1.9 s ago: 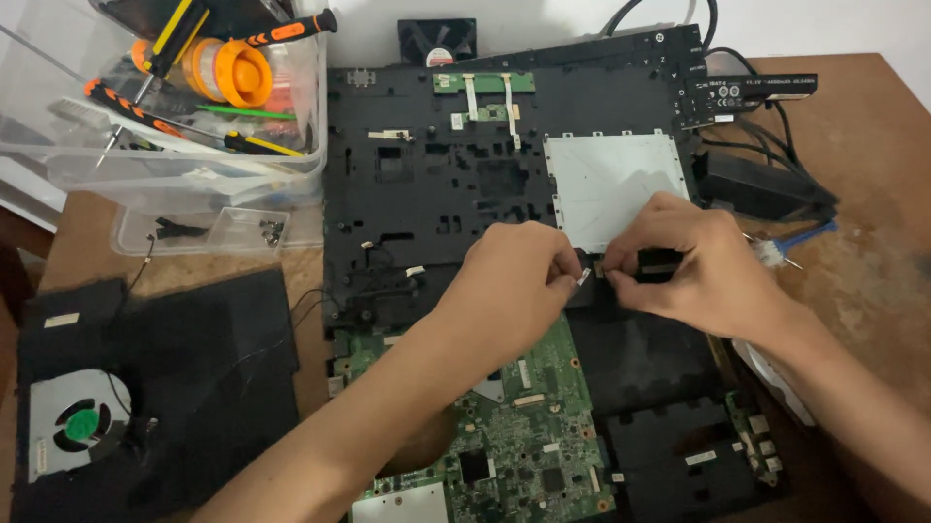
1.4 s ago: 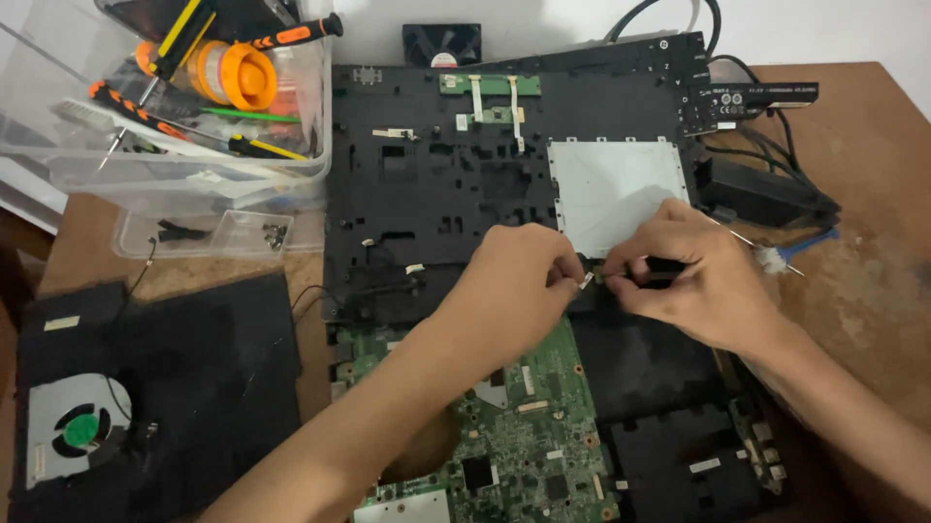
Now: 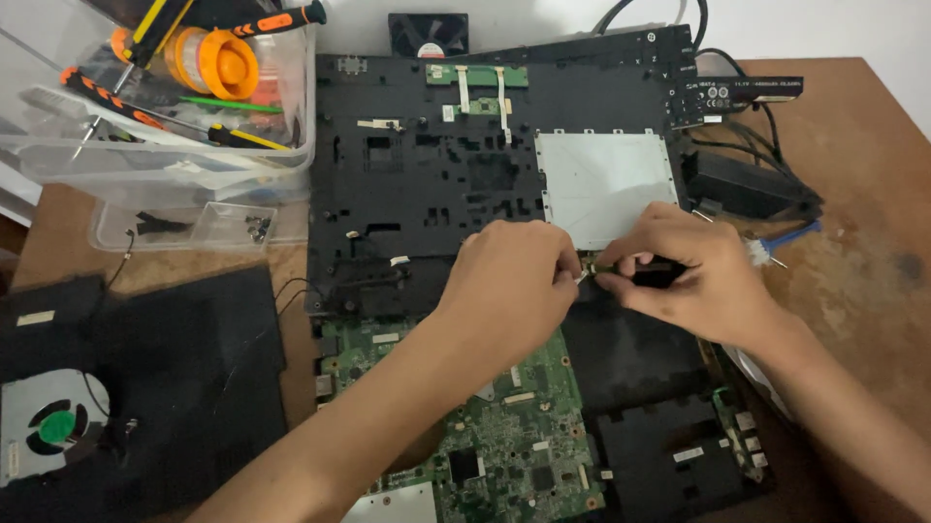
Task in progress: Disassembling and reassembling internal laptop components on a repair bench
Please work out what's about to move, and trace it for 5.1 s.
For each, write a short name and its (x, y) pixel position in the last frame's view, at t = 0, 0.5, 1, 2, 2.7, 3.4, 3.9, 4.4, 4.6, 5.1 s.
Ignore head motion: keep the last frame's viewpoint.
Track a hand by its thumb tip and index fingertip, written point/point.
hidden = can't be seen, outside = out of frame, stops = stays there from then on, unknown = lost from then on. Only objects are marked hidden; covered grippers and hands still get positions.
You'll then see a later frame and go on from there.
black laptop top case with silver plate: (495, 177) (495, 177) (495, 177) (495, 177) (502, 195) (502, 192) (504, 174) (501, 166) stops
short white ribbon cable: (580, 276) (567, 265) (570, 271) (552, 278) (561, 281) (561, 275) (565, 284) (558, 274) (555, 270) (549, 260)
left hand: (558, 272)/(569, 293) (551, 272)/(556, 261) (553, 288)/(559, 270) (546, 269)/(552, 255) (547, 292)/(540, 294) (551, 291)/(562, 281) (550, 283)/(563, 285) (562, 264)/(573, 272) (561, 257)/(567, 268) (545, 255)/(556, 240)
right hand: (602, 280)/(603, 270) (587, 282)/(577, 259) (587, 314)/(620, 280) (727, 172)/(707, 205) (668, 230)/(687, 252) (671, 225)/(675, 241) (684, 177)/(686, 195) stops

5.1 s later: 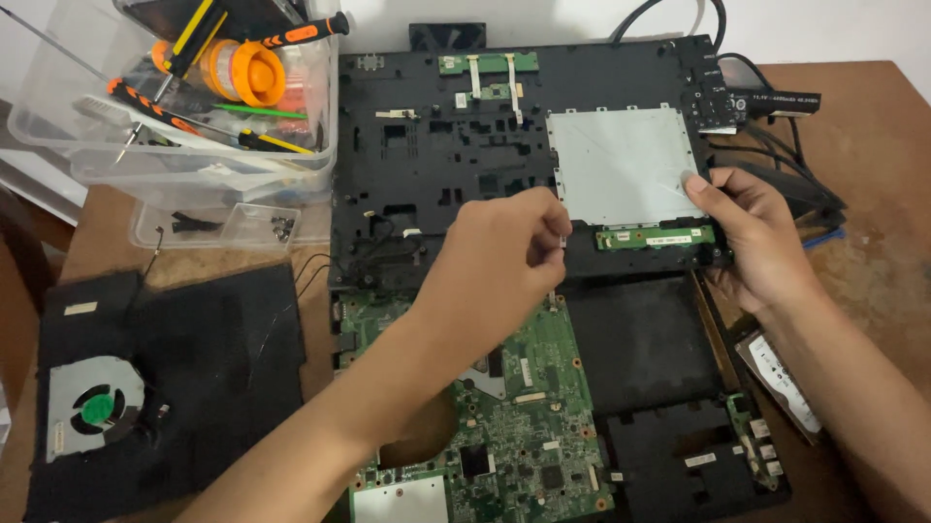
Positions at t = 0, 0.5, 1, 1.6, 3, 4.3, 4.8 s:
short white ribbon cable: (560, 259) (553, 276) (555, 248) hidden (544, 378) (559, 276) (596, 257)
left hand: (556, 253)/(567, 239) (556, 250)/(557, 230) (558, 271)/(556, 232) (575, 345)/(590, 344) (536, 364)/(578, 370) (565, 265)/(549, 231) (579, 275)/(592, 255)

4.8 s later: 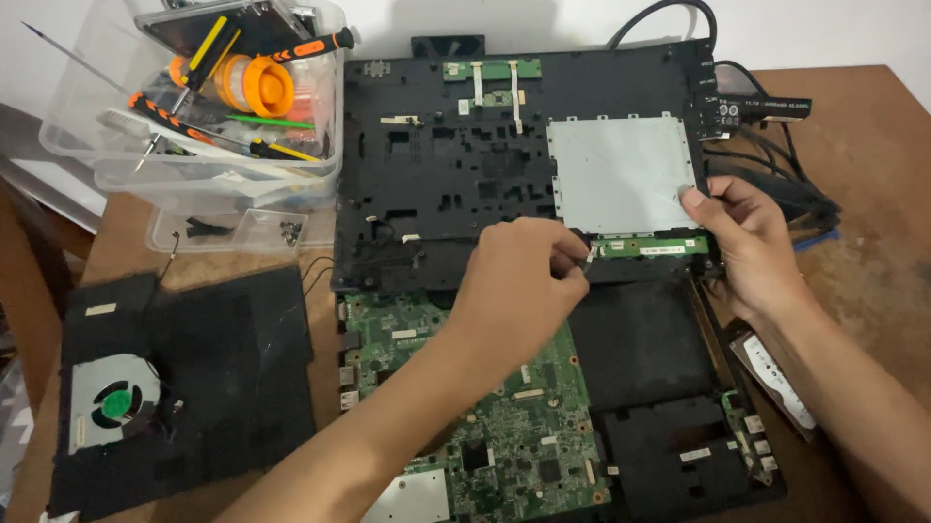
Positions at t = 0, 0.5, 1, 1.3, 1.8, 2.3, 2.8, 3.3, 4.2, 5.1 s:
left hand: (574, 273)/(588, 254) (574, 255)/(584, 277) (582, 270)/(588, 257) (585, 269)/(598, 258) (577, 266)/(593, 255) (583, 275)/(582, 286) (577, 271)/(597, 271) (577, 272)/(590, 279) (572, 285)/(599, 278) (585, 282)/(601, 274)
right hand: (687, 191)/(696, 202) (688, 192)/(702, 202) (686, 192)/(695, 203) (685, 192)/(698, 208) (691, 194)/(699, 198) (700, 203)/(714, 213) (690, 204)/(696, 210) (690, 204)/(694, 212) (690, 205)/(692, 210) (682, 207)/(707, 229)

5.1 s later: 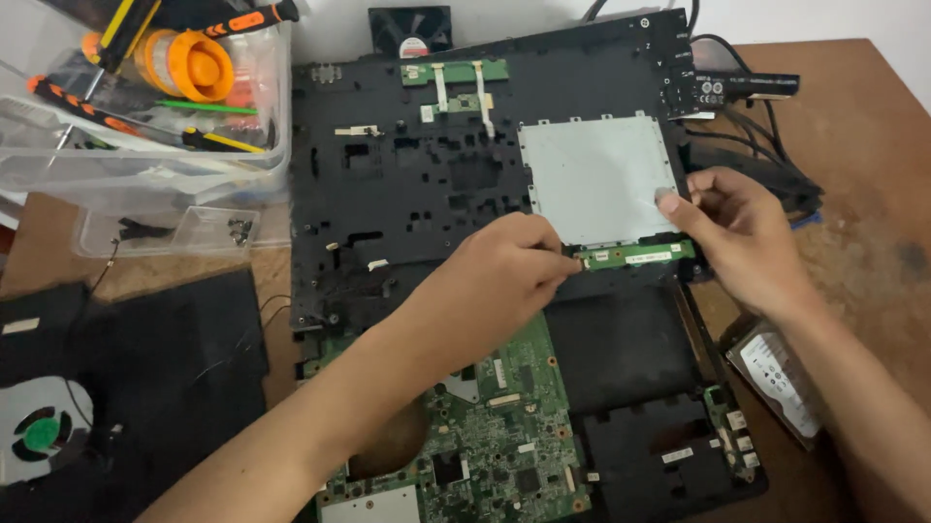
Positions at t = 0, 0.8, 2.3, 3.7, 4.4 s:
short white ribbon cable: hidden (557, 281) (588, 321) hidden hidden
left hand: (563, 281)/(581, 271) (556, 289)/(558, 294) (554, 309)/(548, 313) (554, 289)/(563, 288) (580, 273)/(575, 285)
right hand: (666, 196)/(692, 219) (617, 304)/(620, 265) (571, 341)/(583, 305) (595, 278)/(594, 258) (600, 275)/(594, 260)

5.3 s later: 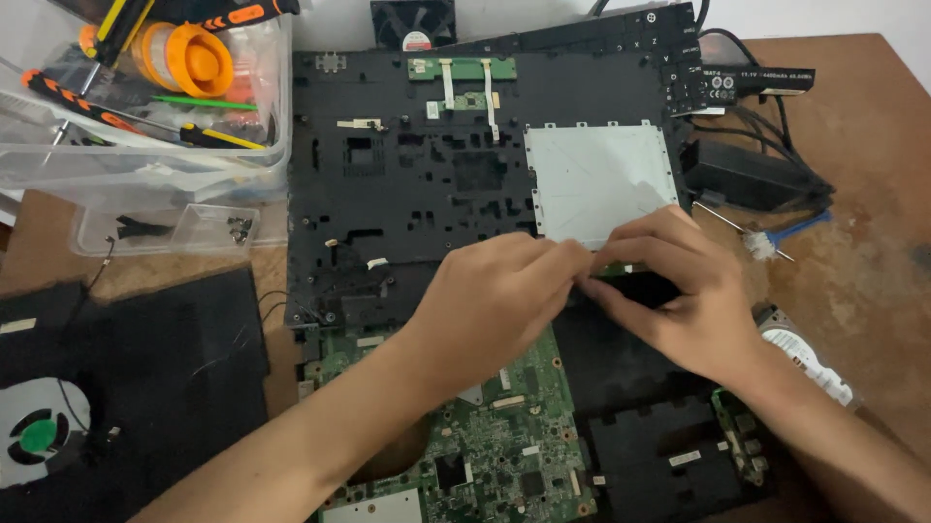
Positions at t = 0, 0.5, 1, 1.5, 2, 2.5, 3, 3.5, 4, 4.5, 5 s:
short white ribbon cable: hidden (548, 297) (579, 288) (574, 274) (574, 278) (574, 282) hidden hidden hidden hidden hidden
left hand: (576, 273)/(575, 280) (590, 297)/(553, 262) (559, 280)/(553, 294) (547, 275)/(533, 287) (531, 286)/(532, 294) (538, 281)/(533, 287) (549, 275)/(537, 289) (543, 277)/(537, 295) (551, 273)/(549, 269) (544, 271)/(551, 266) (564, 264)/(556, 245)
right hand: (587, 282)/(595, 261) (599, 285)/(596, 272) (595, 293)/(594, 283) (591, 297)/(587, 283) (601, 288)/(601, 274) (595, 287)/(588, 274) (587, 303)/(578, 278) (589, 303)/(579, 276) (588, 302)/(581, 277) (586, 299)/(583, 274) (593, 295)/(594, 271)

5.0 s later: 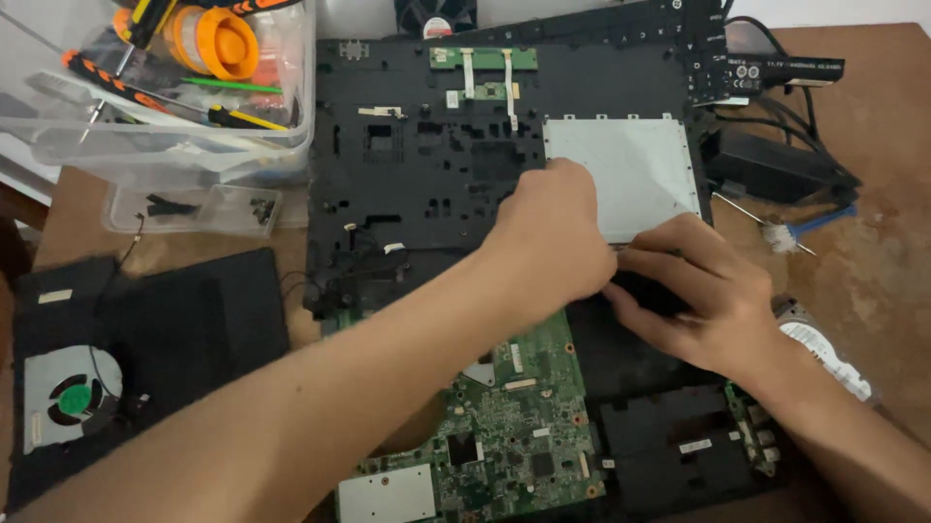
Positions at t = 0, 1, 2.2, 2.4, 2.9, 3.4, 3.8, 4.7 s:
left hand: (583, 253)/(575, 234) (576, 251)/(582, 248) (596, 238)/(564, 199) (591, 234)/(589, 242) (596, 232)/(567, 197) (592, 233)/(563, 198) (582, 233)/(571, 219) (573, 246)/(561, 210)
right hand: (610, 283)/(613, 260) (621, 294)/(622, 263) (612, 298)/(621, 261) (613, 297)/(622, 261) (613, 299)/(618, 264) (615, 300)/(608, 265) (614, 283)/(593, 271) (609, 276)/(590, 266)

